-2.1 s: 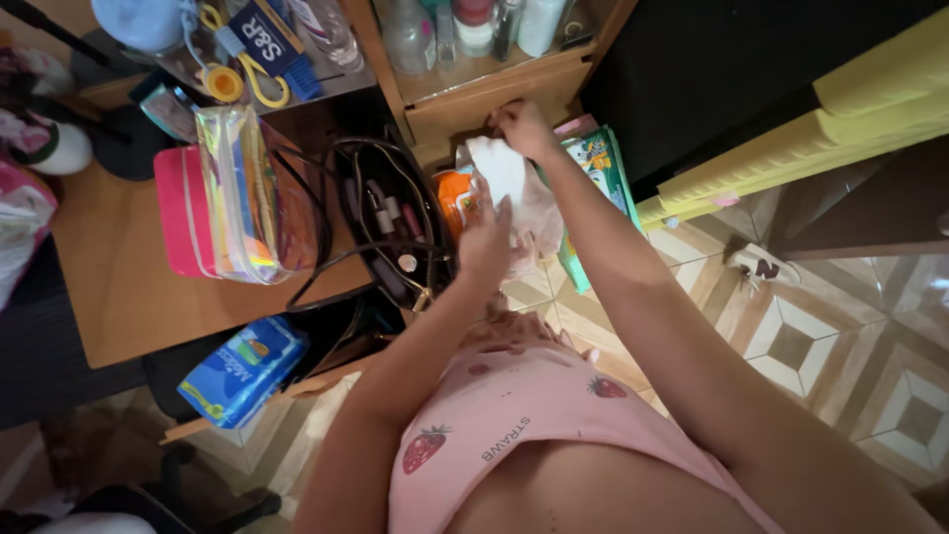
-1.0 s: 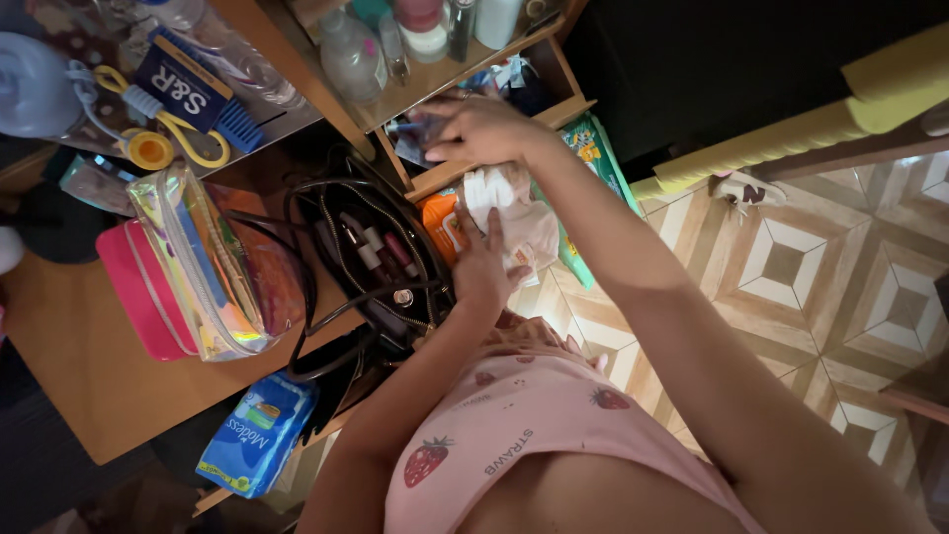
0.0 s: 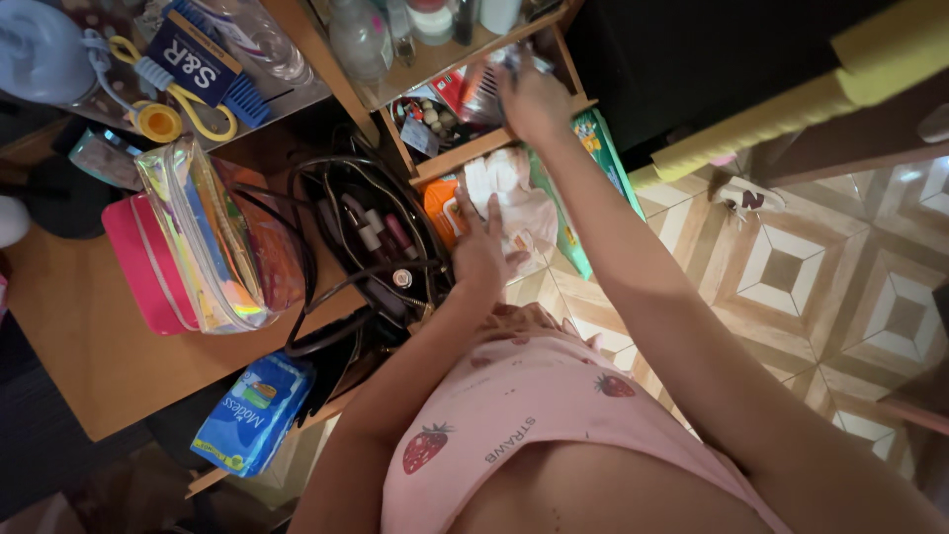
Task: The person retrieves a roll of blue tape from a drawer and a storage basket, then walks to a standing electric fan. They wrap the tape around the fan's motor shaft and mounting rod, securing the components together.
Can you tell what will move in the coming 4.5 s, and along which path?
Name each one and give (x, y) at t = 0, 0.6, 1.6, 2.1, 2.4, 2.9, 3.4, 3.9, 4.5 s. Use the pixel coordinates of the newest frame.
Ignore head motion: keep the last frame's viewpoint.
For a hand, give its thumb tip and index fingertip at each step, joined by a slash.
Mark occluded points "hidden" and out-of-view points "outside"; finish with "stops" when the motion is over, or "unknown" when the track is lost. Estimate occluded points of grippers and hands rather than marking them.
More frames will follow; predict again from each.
wooden drawer: (489, 113) (489, 113) (489, 113) (489, 113) (489, 113) (480, 111) (449, 100) (449, 100) hidden
white and beige cloth bundle: (512, 205) (491, 209) (518, 192) (514, 199) (513, 200) (511, 200) (479, 151) (452, 158) hidden
left hand: (527, 256)/(490, 195) (526, 251)/(493, 193) (505, 251)/(492, 224) (532, 253)/(491, 192) (531, 256)/(490, 194) (524, 247)/(491, 188) (484, 207)/(462, 137) (586, 194)/(567, 138) (789, 375)/(785, 372)
right hand: (500, 69)/(525, 46) (438, 137)/(448, 76) (411, 114)/(453, 74) (488, 67)/(516, 57) (469, 120)/(474, 98) (518, 82)/(492, 70) (529, 219)/(529, 193) (624, 327)/(643, 307) (834, 465)/(840, 453)

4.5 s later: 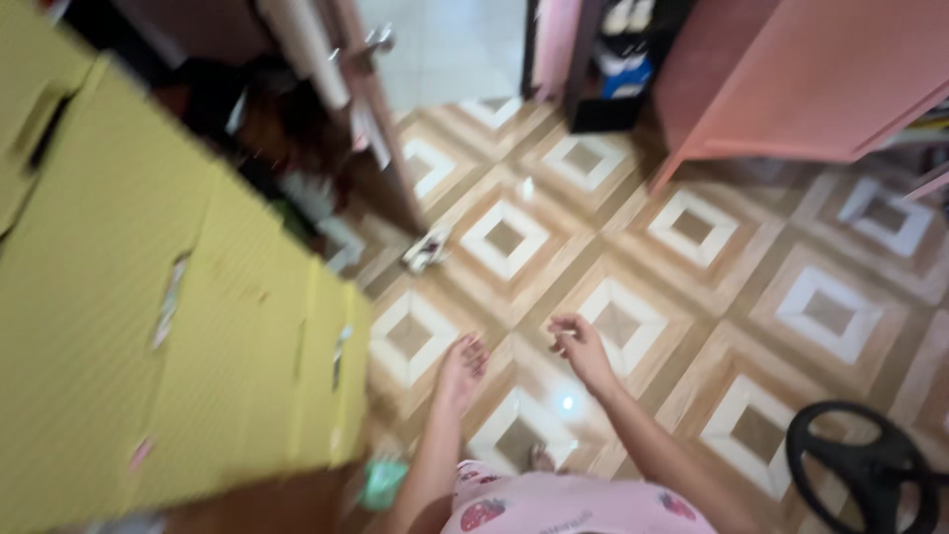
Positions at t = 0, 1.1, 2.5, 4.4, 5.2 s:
left hand: (469, 337)/(474, 332) (435, 12)/(443, 13) outside unknown
right hand: (557, 332)/(553, 320) (502, 21)/(500, 18) outside unknown

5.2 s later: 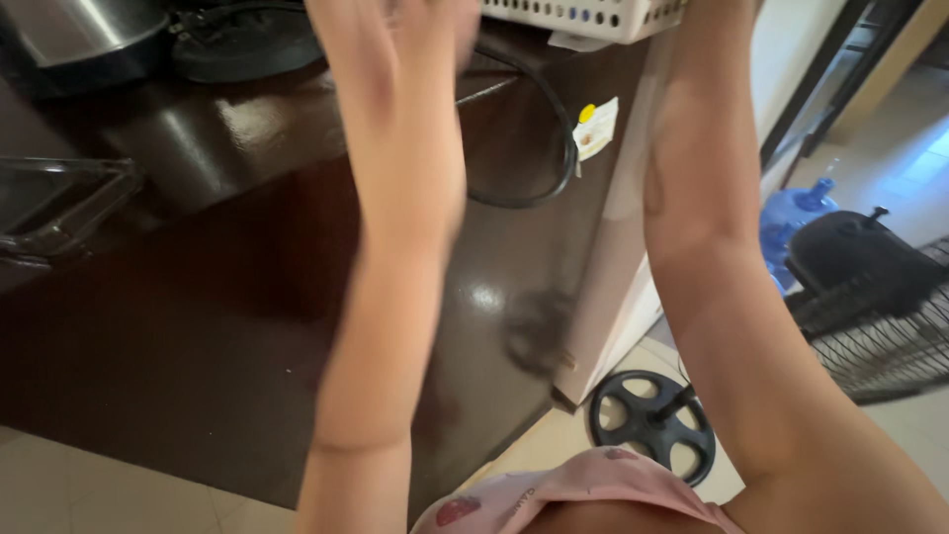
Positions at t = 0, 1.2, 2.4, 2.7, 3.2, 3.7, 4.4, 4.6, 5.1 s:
white plastic basket: (578, 15) outside hidden hidden hidden hidden hidden hidden hidden

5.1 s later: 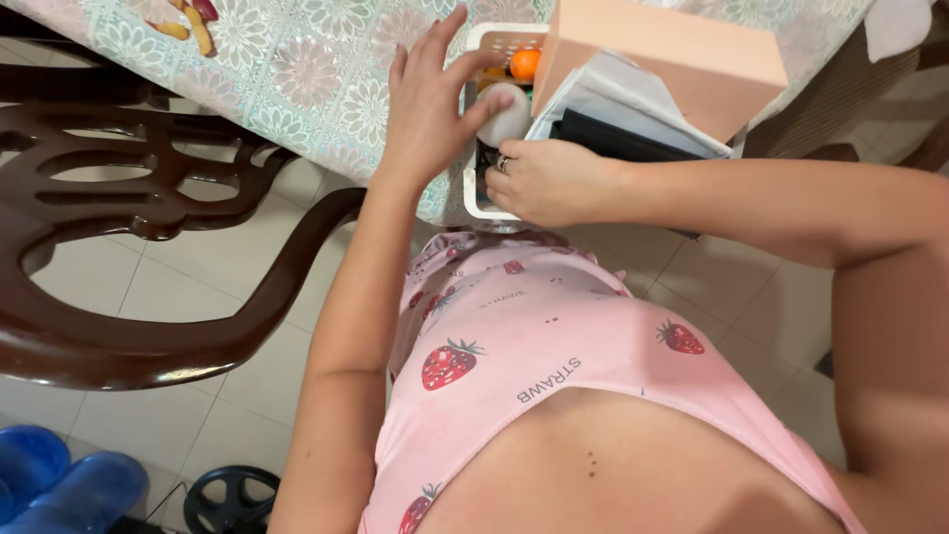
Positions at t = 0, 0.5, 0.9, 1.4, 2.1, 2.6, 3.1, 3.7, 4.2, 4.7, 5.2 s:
white plastic basket: (593, 136) (600, 141) (606, 137) (602, 138) (639, 136) (612, 138) (667, 150) (754, 367) hidden hidden hidden
long black case: (630, 145) (630, 145) (630, 145) (630, 145) (688, 190) (591, 177) (652, 194) (766, 364) hidden hidden hidden
blue spool of white tape: hidden hidden hidden (495, 188) (799, 145) (678, 153) (759, 217) outside outside outside outside
left hand: (509, 107)/(496, 58) (506, 71)/(506, 53) (499, 64)/(505, 43) (495, 64)/(499, 47) (579, 167)/(552, 65) (523, 204)/(483, 114) (550, 195)/(569, 171) (765, 528)/(779, 521) outside outside outside
right hand: (519, 202)/(512, 186) (516, 197)/(521, 188) (502, 200)/(516, 184) (491, 208)/(503, 181) (828, 152)/(844, 122) (635, 178)/(686, 159) (808, 232)/(770, 200) outside outside outside outside

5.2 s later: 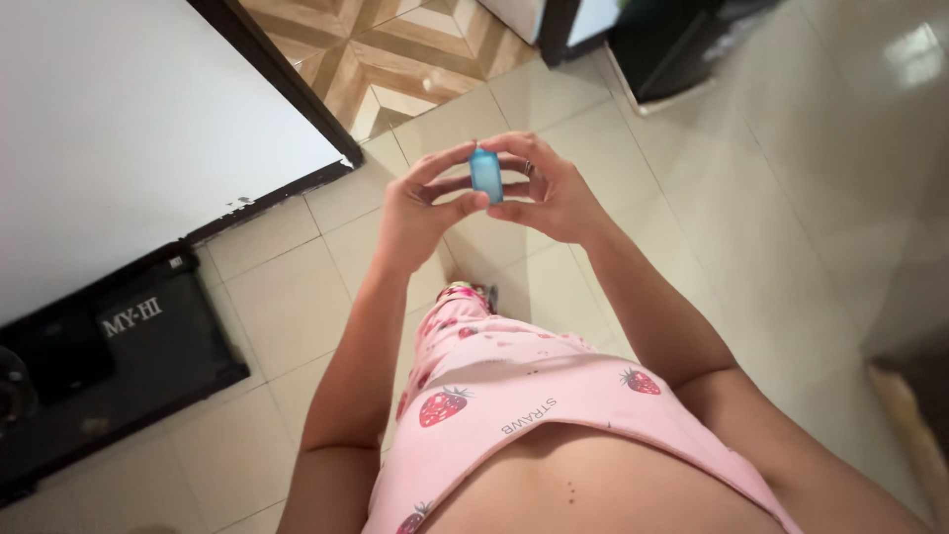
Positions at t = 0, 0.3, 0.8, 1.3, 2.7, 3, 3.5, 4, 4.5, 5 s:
blue spool of white tape: (486, 177) outside outside outside outside outside outside outside outside outside
left hand: (484, 200)/(472, 146) outside outside outside outside outside outside outside outside outside
right hand: (493, 213)/(488, 147) (463, 9)/outside outside outside outside outside outside outside outside outside

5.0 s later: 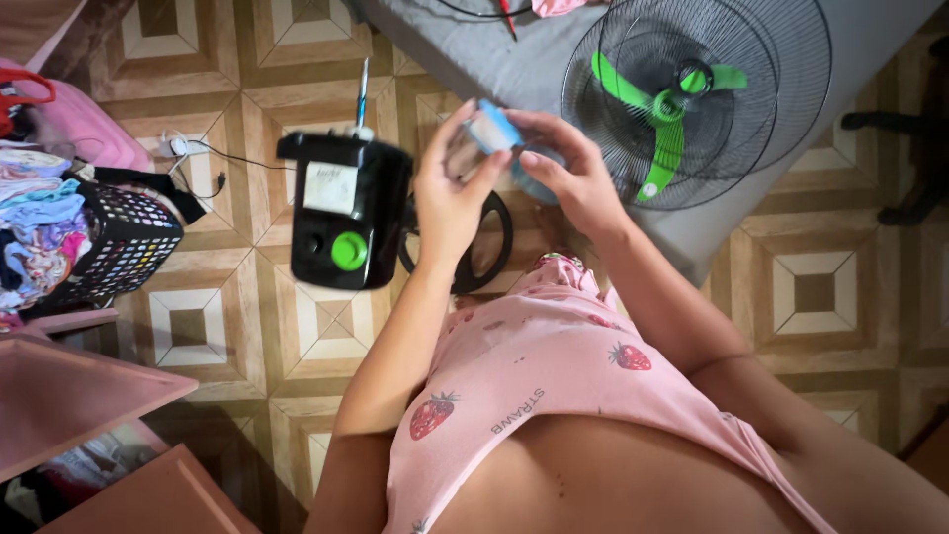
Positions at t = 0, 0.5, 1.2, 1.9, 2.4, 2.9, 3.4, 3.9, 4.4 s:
blue spool of white tape: (491, 131) (483, 118) (465, 63) (447, 77) (457, 77) (463, 88) (452, 88) (450, 138) (398, 175)
translucent blue tape cover ring: (537, 174) (546, 98) hidden hidden hidden hidden hidden hidden (517, 92)
left hand: (503, 160)/(469, 107) (495, 126)/(463, 102) (484, 83)/(433, 56) (420, 89)/(404, 67) (435, 110)/(429, 111) (443, 110)/(437, 113) (444, 109)/(428, 105) (414, 144)/(404, 151) (315, 202)/(307, 199)
right hand: (527, 160)/(519, 131) (521, 97)/(533, 77) (490, 76)/(478, 57) (474, 101)/(461, 67) (485, 99)/(470, 72) (489, 109)/(473, 83) (479, 110)/(464, 86) (465, 145)/(455, 123) (389, 191)/(369, 179)

